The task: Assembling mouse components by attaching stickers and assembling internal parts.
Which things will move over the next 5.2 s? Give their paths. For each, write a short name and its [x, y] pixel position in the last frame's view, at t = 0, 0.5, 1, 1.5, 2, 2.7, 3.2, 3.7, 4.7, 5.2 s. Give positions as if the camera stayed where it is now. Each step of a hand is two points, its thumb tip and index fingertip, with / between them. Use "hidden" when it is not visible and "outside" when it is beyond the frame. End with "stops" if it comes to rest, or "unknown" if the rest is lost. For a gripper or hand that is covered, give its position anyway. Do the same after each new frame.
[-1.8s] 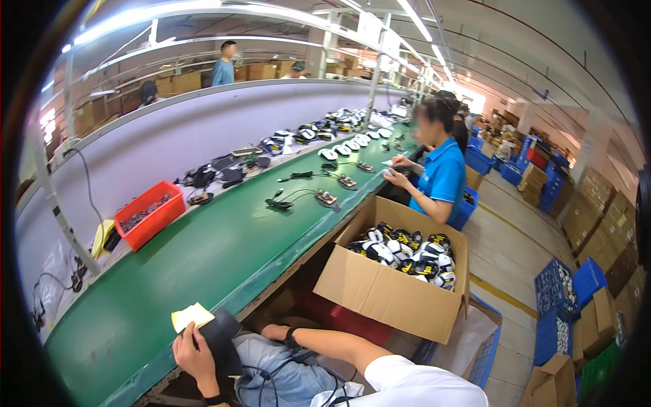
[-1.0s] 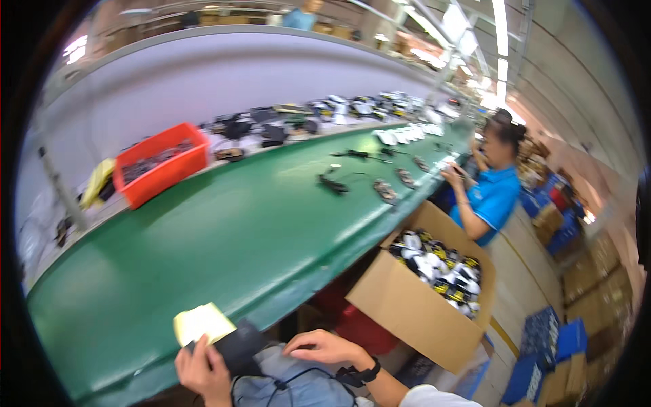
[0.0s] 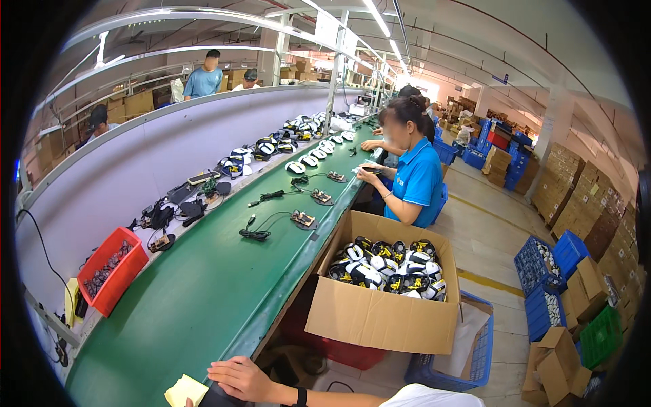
black sticker sheet with yellow backing: [203, 396] [206, 399] [206, 402] [209, 400] [216, 400] [212, 389] [218, 390] [219, 386] [219, 390] [210, 391]
left hand: [195, 406]/[187, 401] outside/[188, 402] outside/[187, 402] outside/[192, 403] [207, 406]/[195, 400] [200, 393]/[188, 387] [204, 391]/[193, 384] stops
right hand: [221, 382]/[213, 374] [221, 384]/[212, 375] [222, 384]/[211, 375] [226, 380]/[215, 375] [231, 376]/[226, 372] [232, 371]/[224, 362] [232, 371]/[223, 360] [232, 372]/[223, 359] [236, 374]/[227, 364] [230, 378]/[220, 369]

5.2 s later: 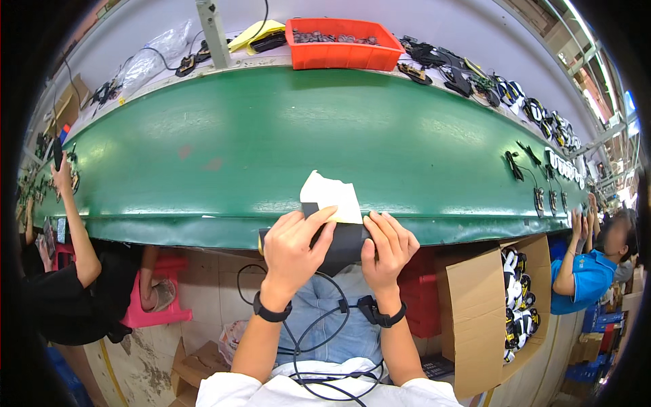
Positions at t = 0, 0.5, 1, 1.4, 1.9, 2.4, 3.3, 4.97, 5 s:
black sticker sheet with yellow backing: [336, 224] [328, 224] [338, 235] [336, 234] [342, 239] [339, 239] stops
left hand: [330, 224]/[332, 206] [328, 235]/[309, 193] [326, 235]/[326, 214] [332, 238]/[333, 205] [332, 241]/[340, 221] [327, 239]/[337, 226] [330, 240]/[312, 175] [327, 243]/[323, 187] [328, 243]/[323, 187]

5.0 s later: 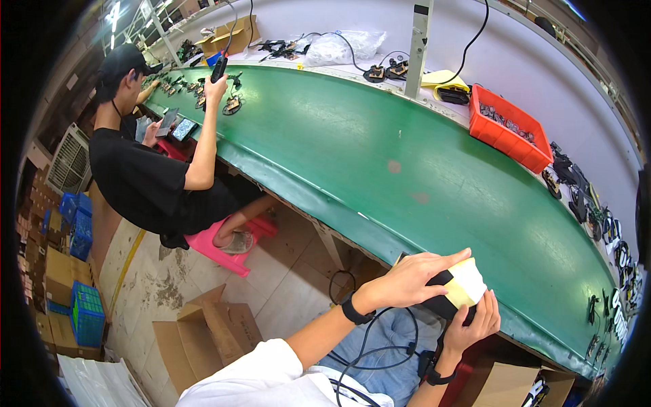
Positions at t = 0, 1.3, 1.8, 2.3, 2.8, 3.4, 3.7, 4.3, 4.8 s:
left hand: [442, 292]/[467, 248] [443, 297]/[472, 251] [439, 300]/[472, 255] [443, 297]/[473, 252] [436, 244]/[451, 239] [438, 248]/[453, 250] [440, 254]/[452, 253] [438, 256]/[450, 259] unknown
right hand: [467, 302]/[482, 291] [453, 302]/[479, 292] stops

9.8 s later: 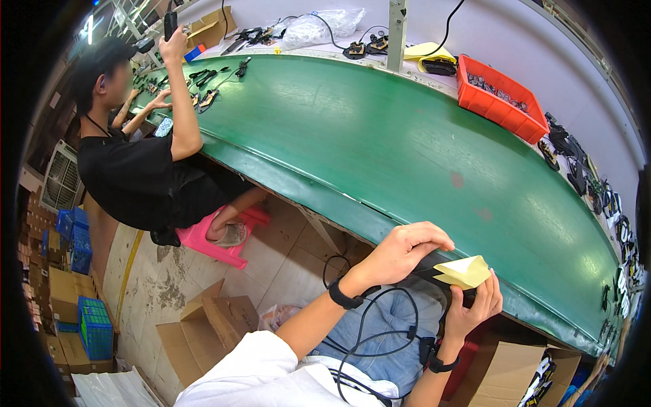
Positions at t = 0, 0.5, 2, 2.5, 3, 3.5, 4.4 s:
left hand: [438, 248]/[448, 247] [442, 256]/[448, 254] [440, 252]/[448, 248] [445, 269]/[450, 257] [444, 260]/[446, 257] stops

